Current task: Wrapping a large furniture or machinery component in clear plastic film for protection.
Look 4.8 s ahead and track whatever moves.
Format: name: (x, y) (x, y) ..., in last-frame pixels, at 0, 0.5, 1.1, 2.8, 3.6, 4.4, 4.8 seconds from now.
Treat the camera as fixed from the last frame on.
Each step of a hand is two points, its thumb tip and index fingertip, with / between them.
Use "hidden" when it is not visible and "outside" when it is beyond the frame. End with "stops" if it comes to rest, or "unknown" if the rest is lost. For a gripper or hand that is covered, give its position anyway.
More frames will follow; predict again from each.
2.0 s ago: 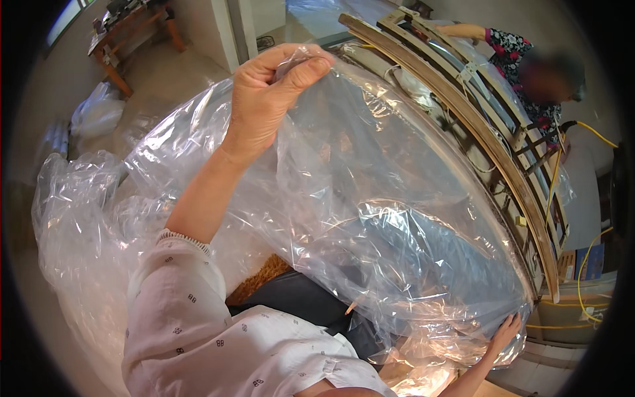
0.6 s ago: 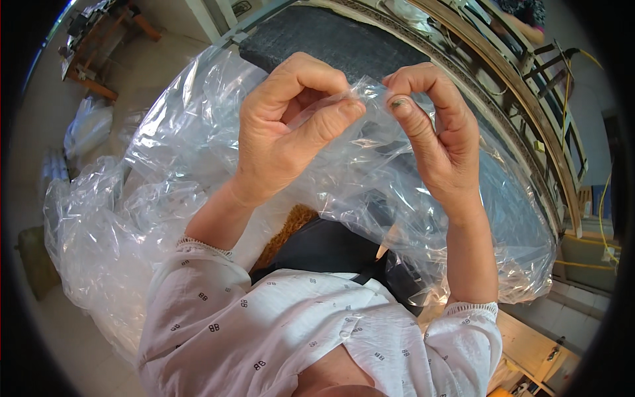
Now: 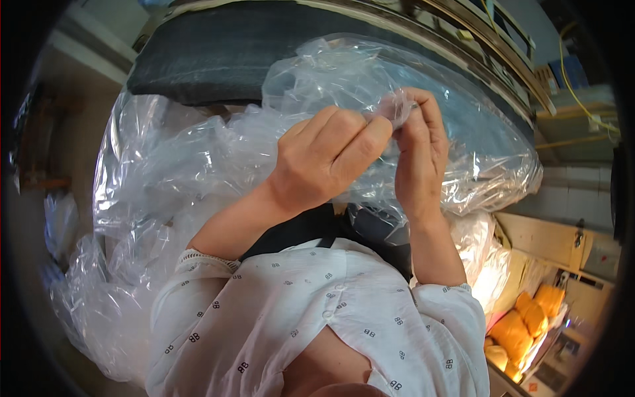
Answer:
large clear plastic bag: (362, 124) (386, 147) (380, 128) (323, 149) (403, 152) (395, 149) (395, 150)
left hand: (364, 134)/(383, 122) (371, 70)/(372, 52) (393, 20)/(384, 18) (42, 82)/(55, 78) (319, 62)/(312, 66) (261, 97)/(263, 88) (212, 104)/(219, 100)
right hand: (411, 108)/(397, 102) (446, 102)/(437, 99) (444, 43)/(444, 46) (458, 138)/(465, 134) (471, 145)/(493, 130) (476, 114)/(479, 97) (500, 85)/(497, 83)

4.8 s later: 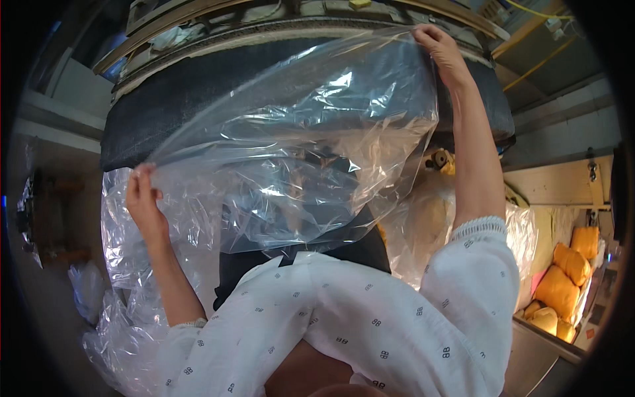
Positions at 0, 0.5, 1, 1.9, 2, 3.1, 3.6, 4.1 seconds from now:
large clear plastic bag: (298, 154) (284, 141) (283, 132) (302, 140) (302, 140) (157, 155) (174, 149) (263, 126)
left hand: (141, 171)/(147, 165) (177, 53)/(175, 55) (181, 49)/(174, 59) (200, 117)/(186, 94) (245, 143)/(234, 111) (292, 133)/(292, 101) (379, 130)/(379, 107) unknown
right hand: (416, 33)/(414, 32) (424, 33)/(428, 35) (427, 30)/(439, 36) (422, 56)/(424, 58) (425, 56)/(426, 58) (327, 124)/(334, 114) (390, 131)/(398, 125) (427, 220)/(428, 217)

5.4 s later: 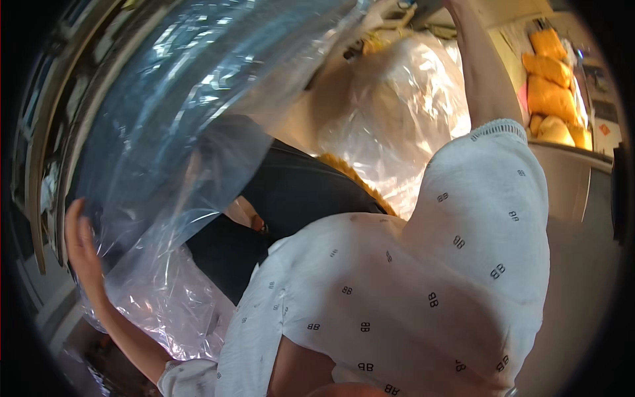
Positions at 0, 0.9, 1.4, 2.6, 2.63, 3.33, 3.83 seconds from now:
large clear plastic bag: (179, 119) (204, 63) (191, 77) (219, 73) stops
large clear plastic bag: (402, 114) (419, 112) (420, 116) (445, 132) (440, 130) (471, 137) (474, 140)
left hand: (79, 220)/(75, 200) (100, 156)/(95, 135) (100, 155)/(96, 132) (396, 100)/(394, 108) (387, 92)/(386, 101) (414, 160)/(413, 138) outside
right hand: outside (443, 118)/(451, 126) (396, 95)/(406, 100) (460, 144)/(459, 141) (468, 145)/(466, 142) (465, 128)/(450, 130) (511, 136)/(505, 132)

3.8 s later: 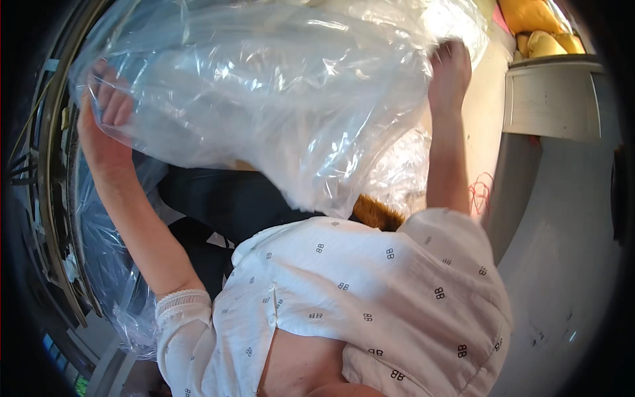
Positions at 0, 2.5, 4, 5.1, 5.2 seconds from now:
large clear plastic bag: (278, 99) (104, 168) (190, 320) (183, 324) (185, 327)
right hand: (457, 50)/(448, 49) (260, 221)/(232, 184) (176, 249)/(164, 252) (128, 293)/(126, 287) (114, 298)/(105, 288)

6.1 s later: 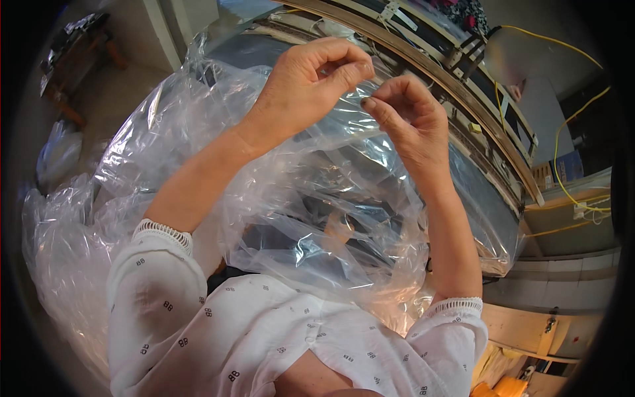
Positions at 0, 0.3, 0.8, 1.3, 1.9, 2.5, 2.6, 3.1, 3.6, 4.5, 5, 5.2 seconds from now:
large clear plastic bag: (303, 189) (247, 187) (268, 159) (269, 162) (351, 231) (372, 214) (372, 219) (357, 219) (369, 190) (335, 165) (332, 168) (361, 179)
left hand: (362, 72)/(363, 70) (270, 31)/(270, 26) (208, 31)/(205, 31) (206, 25)/(207, 26) (223, 32)/(221, 27) (143, 37)/(140, 41) (141, 38)/(139, 41) (108, 51)/(112, 50) outside (279, 25)/(273, 28) (251, 16)/(256, 23) (267, 29)/(260, 35)
right hand: (370, 108)/(376, 104) (405, 248)/(398, 248) (463, 207)/(459, 209) (455, 215)/(449, 214) (482, 321)/(480, 322) (494, 243)/(506, 236) (493, 252)/(502, 244) (473, 224)/(480, 212) (549, 203)/(547, 198) (521, 212)/(522, 216) (528, 215)/(525, 211) (521, 212)/(521, 214)

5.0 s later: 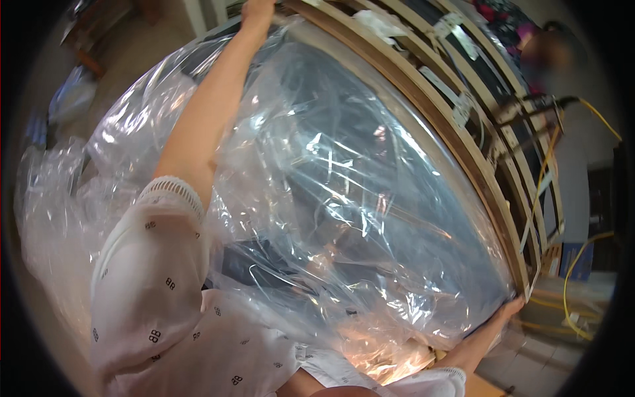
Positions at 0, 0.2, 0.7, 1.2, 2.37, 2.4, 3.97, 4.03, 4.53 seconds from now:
large clear plastic bag: (327, 198) (355, 223) (359, 258) (392, 290) (370, 247) (370, 246) (322, 213) (314, 205) (240, 215)
left hand: outside/(278, 4) (289, 14)/(281, 20) outside (281, 70)/(280, 66) (335, 29)/(328, 26) (336, 29)/(330, 25) (418, 168)/(440, 146) (368, 134)/(391, 103) (145, 127)/(154, 120)
right hand: (524, 294)/(523, 288) (518, 290)/(518, 291) (473, 311)/(488, 305) (480, 308)/(490, 300) (512, 270)/(511, 270) (512, 270)/(511, 271) (459, 280)/(471, 261) (467, 286)/(480, 269) (314, 272)/(318, 249)

